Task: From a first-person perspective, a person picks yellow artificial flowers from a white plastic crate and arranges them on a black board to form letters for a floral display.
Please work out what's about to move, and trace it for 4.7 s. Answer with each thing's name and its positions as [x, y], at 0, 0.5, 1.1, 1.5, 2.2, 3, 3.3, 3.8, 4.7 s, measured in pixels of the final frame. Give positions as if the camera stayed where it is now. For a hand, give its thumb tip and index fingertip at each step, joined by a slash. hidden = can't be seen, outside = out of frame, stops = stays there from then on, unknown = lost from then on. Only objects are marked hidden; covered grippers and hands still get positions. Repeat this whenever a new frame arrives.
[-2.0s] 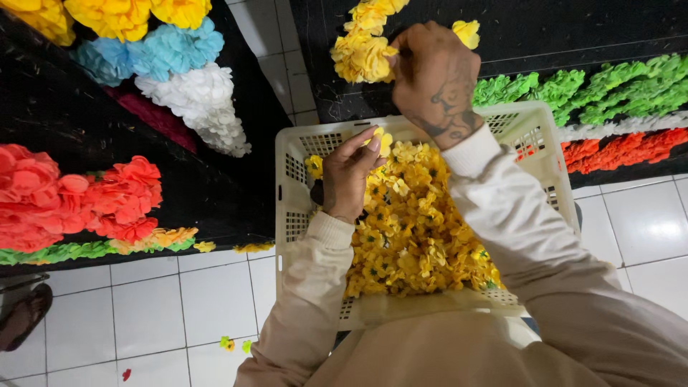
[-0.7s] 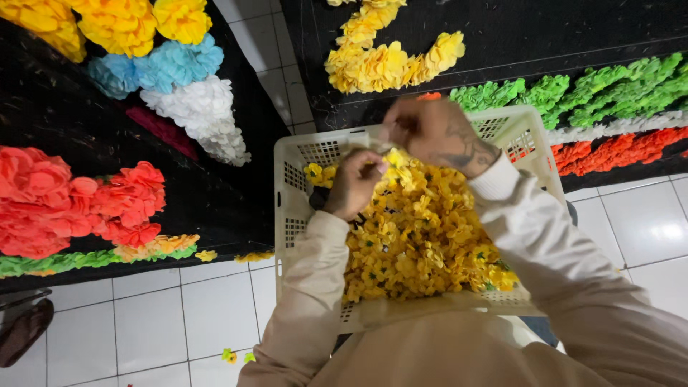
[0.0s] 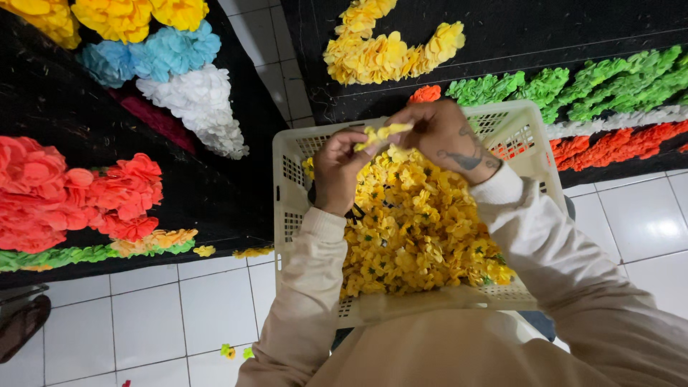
yellow artificial flower: [396, 129] [419, 59] hidden hidden hidden hidden hidden hidden hidden
yellow artificial flower: [367, 138] [360, 133] [381, 132] [417, 66] hidden hidden hidden hidden hidden
yellow artificial flower: hidden hidden hidden hidden [411, 154] [450, 68] [437, 59] hidden hidden
yellow artificial flower: hidden hidden hidden hidden hidden hidden hidden [407, 148] [439, 121]
left hand: [376, 146]/[367, 138] [367, 143]/[359, 120] [394, 160]/[372, 132] [405, 231]/[405, 219] [406, 168]/[408, 164] [397, 246]/[404, 237] [398, 246]/[403, 237] [404, 162]/[408, 158] [382, 148]/[384, 141]
right hand: [389, 136]/[388, 122] [422, 56]/[418, 52] [396, 125]/[383, 124] [421, 64]/[413, 51] [401, 165]/[402, 150] [457, 65]/[445, 54] [438, 58]/[434, 48] [401, 165]/[401, 142] [444, 117]/[437, 109]

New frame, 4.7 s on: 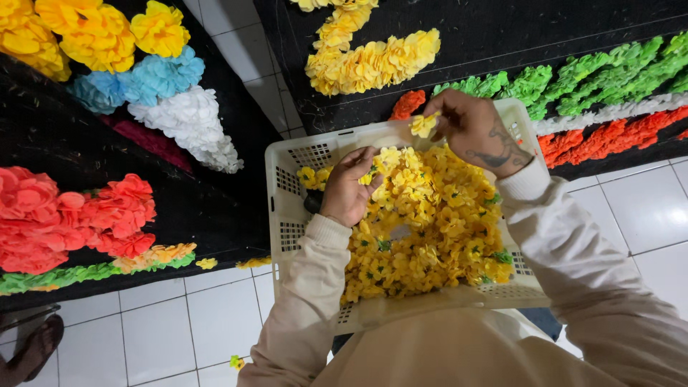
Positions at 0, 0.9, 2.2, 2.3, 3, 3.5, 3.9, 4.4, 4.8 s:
yellow artificial flower: [424, 125] [454, 64] [425, 44] [422, 34] hidden hidden hidden hidden hidden
yellow artificial flower: hidden hidden [444, 193] [442, 189] [403, 200] [414, 204] [452, 168] [432, 167] [431, 192]
left hand: [371, 154]/[374, 147] [382, 167]/[391, 155] [442, 196]/[441, 183] [438, 193]/[438, 178] [398, 171]/[398, 164] [402, 172]/[404, 165] [420, 175]/[414, 160] [409, 167]/[401, 156] [444, 248]/[436, 220]
right hand: [429, 121]/[421, 113] [458, 63]/[458, 57] [429, 42]/[429, 36] [426, 36]/[447, 28] [416, 215]/[402, 182] [410, 195]/[409, 188] [425, 169]/[425, 161] [425, 170]/[428, 162] [434, 182]/[431, 176]

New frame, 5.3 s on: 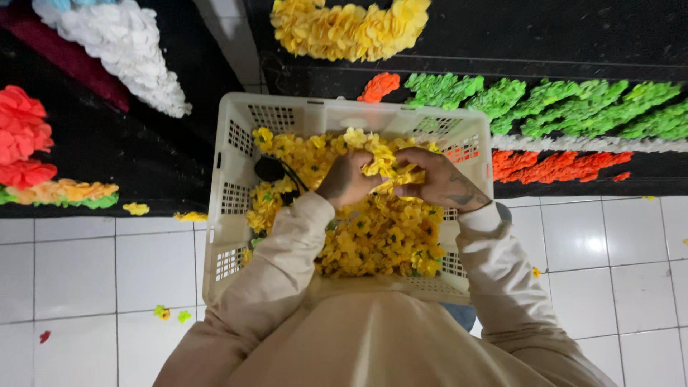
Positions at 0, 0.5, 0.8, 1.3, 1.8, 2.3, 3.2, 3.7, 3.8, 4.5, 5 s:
yellow artificial flower: [402, 175] [393, 160] [409, 146] hidden hidden hidden hidden hidden hidden hidden hidden
yellow artificial flower: [378, 163] [365, 155] [342, 126] [359, 135] [365, 142] [371, 141] [458, 36] outside outside outside outside
yellow artificial flower: hidden hidden hidden hidden hidden hidden [350, 140] [345, 141] [345, 140] [357, 113] outside
yellow artificial flower: hidden hidden hidden hidden hidden hidden hidden hidden hidden [326, 127] [345, 135]
left hand: [386, 178]/[374, 177] [387, 153]/[386, 146] [360, 125]/[353, 117] [369, 134]/[369, 128] [372, 140]/[373, 125] [377, 142]/[372, 130] [366, 143]/[365, 135] [361, 142]/[359, 133] [362, 141]/[360, 133] [348, 122]/[341, 122] [354, 139]/[352, 121]
right hand: [393, 190]/[391, 157] [386, 173]/[389, 147] [401, 146]/[401, 136] unknown

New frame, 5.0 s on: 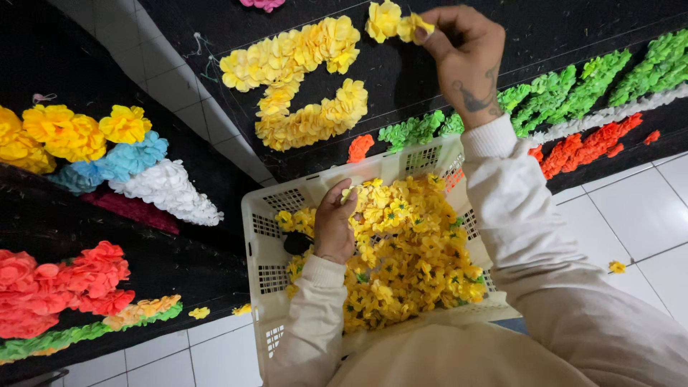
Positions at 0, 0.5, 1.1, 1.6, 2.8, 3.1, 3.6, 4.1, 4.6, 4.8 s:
yellow artificial flower: [415, 27] [403, 14] [406, 12] hidden hidden hidden hidden hidden hidden hidden
yellow artificial flower: [347, 195] [350, 190] [402, 103] [421, 7] hidden hidden hidden hidden hidden hidden
yellow artificial flower: hidden hidden [345, 193] [353, 189] outside outside hidden hidden hidden hidden
yellow artificial flower: hidden hidden hidden hidden hidden hidden [386, 192] [419, 49] [399, 36] [399, 36]
yellow artificial flower: hidden hidden hidden hidden hidden hidden hidden hidden [424, 233] [385, 193]
left hand: [355, 195]/[350, 181] [351, 192]/[344, 180] [352, 191]/[345, 175] [358, 193]/[353, 178] [394, 248]/[395, 238] [399, 243]/[399, 244] [377, 196]/[382, 188] [415, 278]/[419, 260] [416, 232]/[413, 234] [377, 189]/[382, 183]
right hand: [415, 30]/[419, 22] [398, 9]/[412, 24] [401, 103]/[402, 94] [412, 8]/[421, 10] [434, 6]/[440, 0] outside/[446, 8] [387, 186]/[379, 181] [419, 47]/[421, 38] [406, 51]/[428, 58] [388, 191]/[376, 169]

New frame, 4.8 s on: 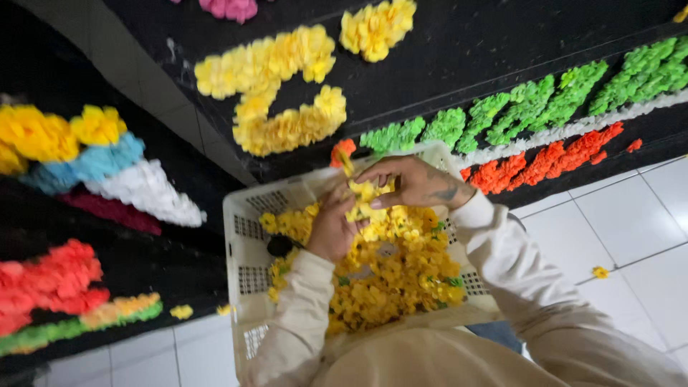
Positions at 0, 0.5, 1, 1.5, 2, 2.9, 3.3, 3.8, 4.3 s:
yellow artificial flower: [365, 199] [378, 193] [395, 86] [385, 58] [380, 61] hidden hidden hidden hidden
yellow artificial flower: hidden hidden [362, 188] [365, 193] [377, 169] [373, 56] [371, 68] [371, 68] hidden
yellow artificial flower: hidden hidden hidden hidden hidden [368, 192] [365, 197] [372, 95] [375, 70]
left hand: [357, 194]/[363, 188] [366, 181]/[363, 178] [358, 189]/[363, 179] [362, 187]/[368, 198] [354, 184]/[366, 186] [356, 185]/[367, 203] [344, 187]/[368, 186] [364, 202]/[361, 183] [363, 193]/[355, 180]
right hand: [367, 197]/[356, 175] [377, 193]/[373, 178] [394, 88]/[394, 79] [388, 52]/[403, 55] [376, 176]/[368, 164] [374, 56]/[391, 55] [357, 203]/[353, 187] [373, 92]/[374, 84] [371, 75]/[393, 79]

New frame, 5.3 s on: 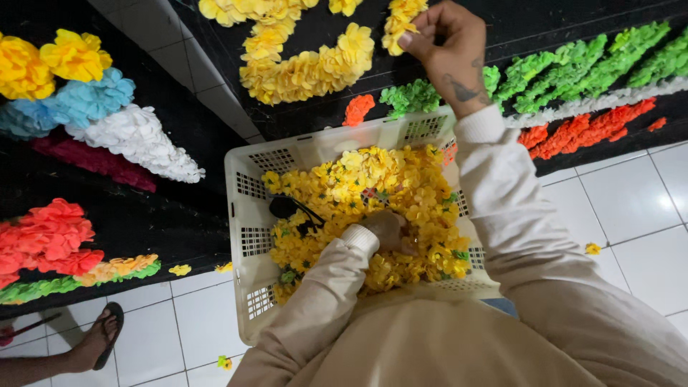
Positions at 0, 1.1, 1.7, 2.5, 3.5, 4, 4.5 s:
yellow artificial flower: hidden [398, 145] [402, 89] hidden hidden hidden hidden
yellow artificial flower: hidden [373, 176] [370, 145] [382, 150] hidden hidden hidden
yellow artificial flower: hidden hidden hidden hidden [372, 147] [405, 87] hidden
left hand: [414, 256]/[403, 238] [380, 152]/[374, 141] [370, 148]/[370, 138] [379, 152]/[381, 142] [379, 153]/[376, 136] [399, 221]/[405, 196] [392, 212]/[393, 218]
right hand: [398, 33]/[415, 31] [392, 141]/[395, 138] [402, 89]/[403, 80] [401, 64]/[418, 73] [401, 47]/[417, 58] [403, 85]/[409, 86] unknown

